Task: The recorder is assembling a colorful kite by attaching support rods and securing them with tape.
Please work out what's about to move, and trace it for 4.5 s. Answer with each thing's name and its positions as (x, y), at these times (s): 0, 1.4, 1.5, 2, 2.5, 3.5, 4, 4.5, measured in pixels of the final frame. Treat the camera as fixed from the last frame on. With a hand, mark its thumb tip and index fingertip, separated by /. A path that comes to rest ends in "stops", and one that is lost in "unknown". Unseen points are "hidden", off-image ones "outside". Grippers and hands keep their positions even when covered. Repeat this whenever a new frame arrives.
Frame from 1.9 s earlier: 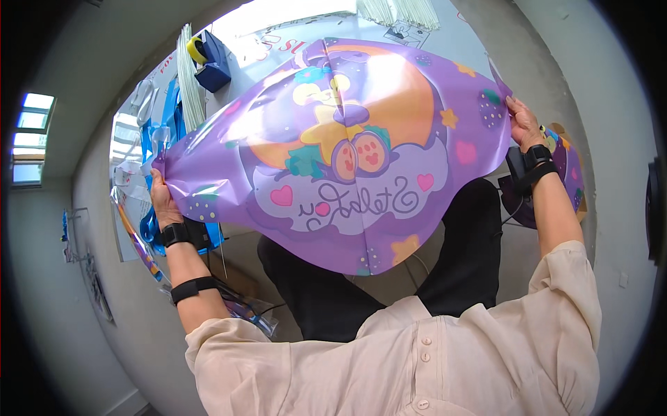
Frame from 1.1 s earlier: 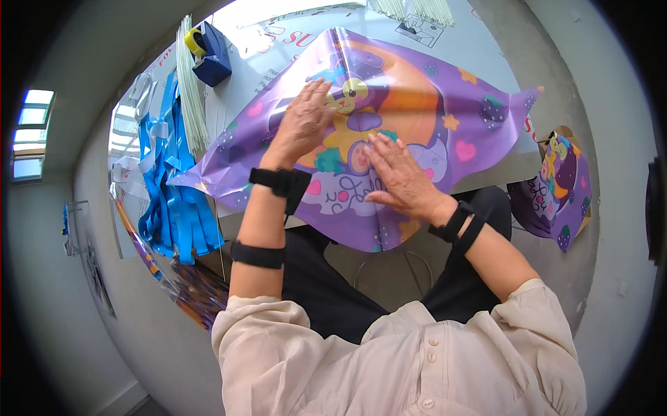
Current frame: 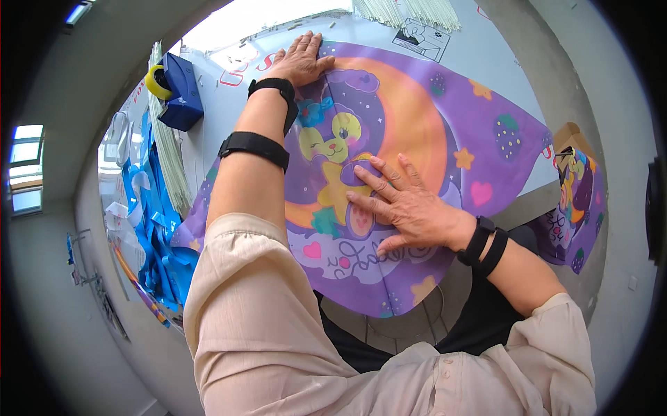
thin white rod: hidden hidden hidden hidden hidden hidden (364, 84) (282, 185)
left hand: (334, 58)/(319, 35) (396, 334)/(415, 298) (389, 302)/(391, 256) (325, 217)/(304, 178) (350, 119)/(328, 88) unknown
right hand: (379, 247)/(355, 191) (337, 150)/(331, 98) (343, 137)/(344, 95) (438, 160)/(441, 114) (371, 217)/(367, 162) (393, 25)/(398, 26) (368, 205)/(375, 211) (338, 6)/(346, 12)

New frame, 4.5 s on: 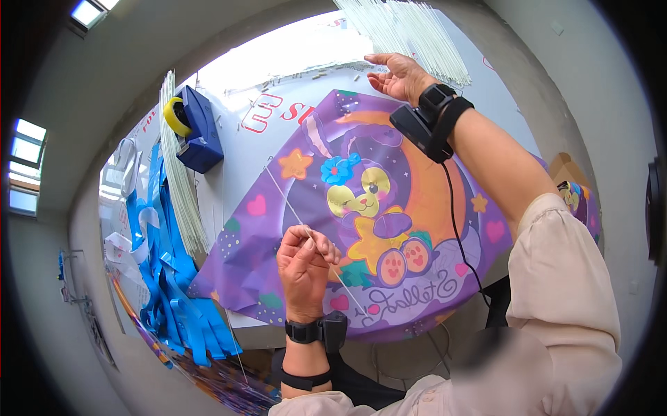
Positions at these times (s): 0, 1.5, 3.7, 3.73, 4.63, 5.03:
thin white rod: (315, 241) (428, 351) (381, 211) (380, 210) (378, 204) (379, 204)
left hand: (310, 241)/(310, 233) (355, 406)/(357, 408) (387, 228)/(386, 236) (387, 227)/(385, 235) (383, 218)/(378, 219) (383, 218)/(378, 220)
right hand: (362, 60)/(368, 66) (567, 169)/(553, 166) (363, 164)/(369, 169) (363, 164)/(368, 168) (367, 175)/(372, 168) (369, 171)/(373, 165)

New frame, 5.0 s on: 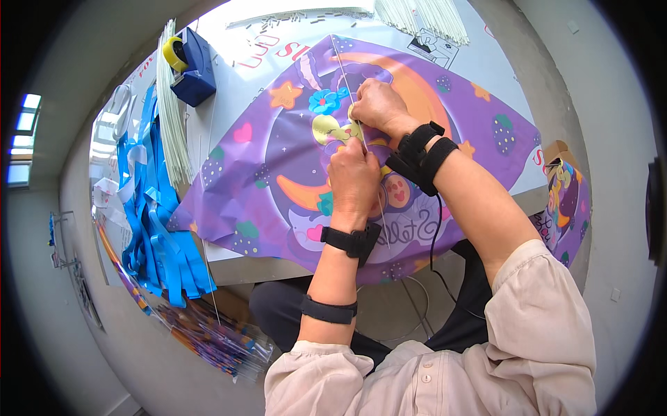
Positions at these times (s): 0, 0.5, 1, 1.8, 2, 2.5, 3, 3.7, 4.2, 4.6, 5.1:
thin white rod: (365, 140) (365, 143) (366, 148) (370, 168) (369, 163) stops
left hand: (367, 152)/(362, 154) (367, 152)/(362, 154) (368, 151)/(362, 153) (368, 197)/(374, 161) (369, 200)/(374, 162) (372, 201)/(375, 162) (189, 100)/(190, 100) (174, 77)/(172, 75) (185, 86)/(181, 87) (281, 94)/(278, 97) (358, 138)/(355, 140)
right hand: (358, 108)/(362, 104) (352, 105)/(359, 99) (356, 121)/(348, 101) (359, 120)/(350, 99) (359, 126)/(347, 97) (365, 138)/(350, 107) (369, 143)/(353, 107) unknown

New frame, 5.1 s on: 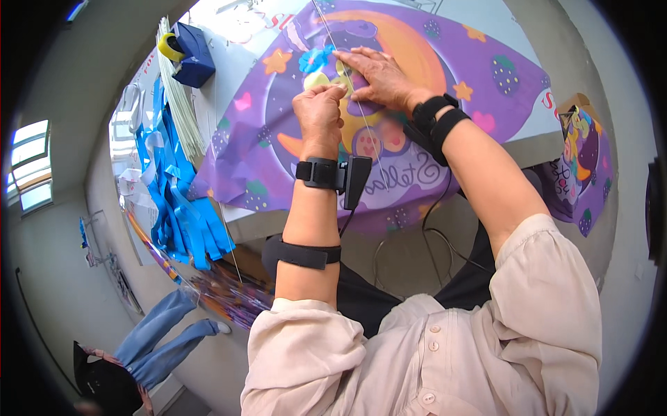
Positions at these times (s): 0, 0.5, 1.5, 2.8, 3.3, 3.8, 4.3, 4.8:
left hand: (346, 89)/(343, 92) (385, 182)/(384, 186) (378, 182)/(365, 192) (180, 73)/(176, 74) (204, 69)/(202, 71) (291, 5)/(290, 5) (315, 5)/(308, 7) (317, 11)/(310, 11)
right hand: (353, 96)/(334, 52) (349, 93)/(332, 51) (351, 89)/(333, 55) (367, 102)/(340, 57) (355, 72)/(341, 45) (325, 35)/(325, 20) (335, 33)/(324, 21) (334, 35)/(325, 22)

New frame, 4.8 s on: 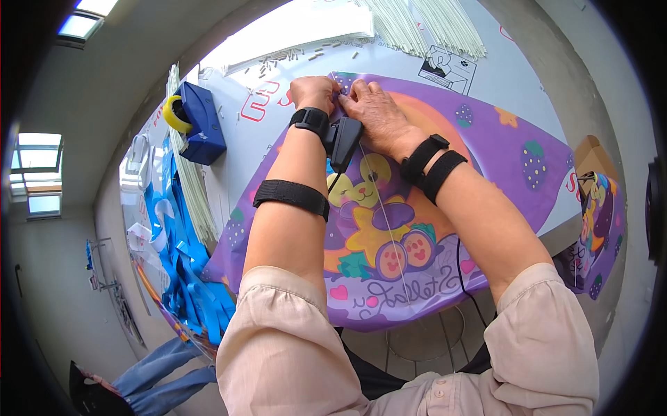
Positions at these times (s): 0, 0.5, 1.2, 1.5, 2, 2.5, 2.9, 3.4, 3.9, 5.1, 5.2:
long thin white rod: (238, 304) (238, 304) (238, 304) (238, 304) (238, 304) (238, 304) (190, 343) (244, 244) (240, 244) (243, 258) (243, 258)
clear tape piece: hidden hidden hidden hidden hidden hidden (154, 222) (164, 224) (174, 228) (250, 335) (257, 341)
left hand: (336, 82)/(328, 82) (335, 85)/(321, 90) (187, 132)/(189, 137) (181, 125)/(176, 134) (169, 220)/(168, 226) (159, 216)/(159, 226) (154, 223)/(158, 230) (165, 234)/(169, 239) (176, 241)/(180, 244) (243, 327)/(245, 330) (253, 336)/(254, 339)
right hand: (356, 117)/(346, 100) (340, 116)/(344, 88) (305, 300)/(310, 283) (274, 276)/(282, 266) (239, 290)/(240, 288) (258, 354)/(257, 352) outside/(270, 413) (269, 303)/(268, 299) (241, 252)/(236, 247) (209, 121)/(206, 107) (208, 121)/(206, 107)

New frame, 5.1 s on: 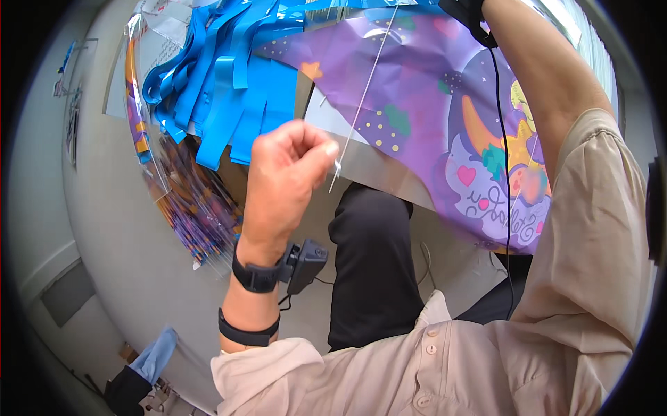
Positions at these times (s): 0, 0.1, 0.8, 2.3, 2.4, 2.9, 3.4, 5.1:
clear tape piece: (338, 165) (333, 180) (336, 207) (490, 249) (498, 249) hidden hidden hidden
left hand: (335, 147)/(331, 154) (332, 169)/(328, 176) (332, 218)/(329, 223) (472, 249)/(467, 251) (488, 247)/(483, 249) (502, 223)/(499, 225) (496, 217)/(492, 220) (487, 226)/(482, 224)

